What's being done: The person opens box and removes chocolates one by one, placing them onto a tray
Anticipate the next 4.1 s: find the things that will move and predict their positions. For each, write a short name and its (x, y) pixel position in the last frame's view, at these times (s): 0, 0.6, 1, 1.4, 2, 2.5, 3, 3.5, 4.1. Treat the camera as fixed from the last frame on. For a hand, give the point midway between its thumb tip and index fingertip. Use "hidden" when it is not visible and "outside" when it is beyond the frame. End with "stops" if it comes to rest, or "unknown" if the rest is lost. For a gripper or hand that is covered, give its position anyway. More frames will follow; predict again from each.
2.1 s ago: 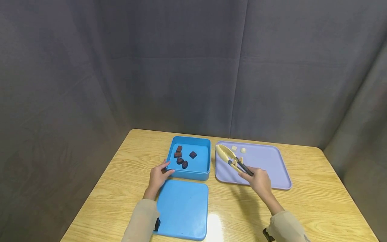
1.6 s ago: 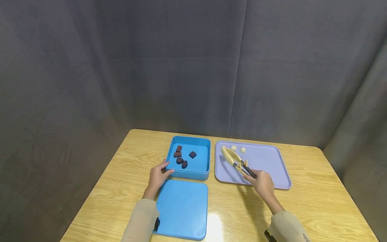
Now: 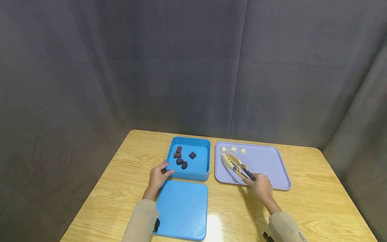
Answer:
tongs with cream tips: (238, 168) (242, 167) (242, 166) (241, 166) (236, 166) (226, 165) (218, 164) (212, 162) hidden
right hand: (243, 174) (248, 173) (249, 172) (248, 172) (242, 172) (233, 170) (225, 169) (220, 170) unknown

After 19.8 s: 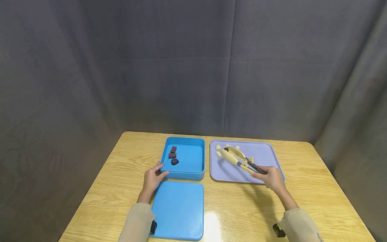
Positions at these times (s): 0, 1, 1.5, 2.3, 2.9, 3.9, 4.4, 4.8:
tongs with cream tips: (243, 161) (256, 164) (255, 165) (254, 166) (255, 166) (252, 163) (243, 161) (236, 161)
dark oval chocolate: (226, 150) (240, 152) (240, 155) stops
right hand: (250, 167) (263, 170) (261, 171) (260, 171) (262, 171) (258, 168) (251, 167) (245, 166)

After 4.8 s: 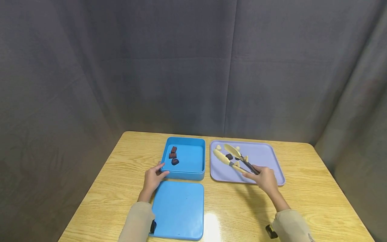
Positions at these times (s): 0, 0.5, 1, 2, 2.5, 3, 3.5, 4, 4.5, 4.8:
tongs with cream tips: (236, 161) (228, 161) (216, 161) (201, 163) (199, 164) (196, 164) (192, 165) stops
right hand: (245, 166) (236, 166) (224, 167) (210, 166) (207, 166) (205, 169) (202, 169) (201, 168) stops

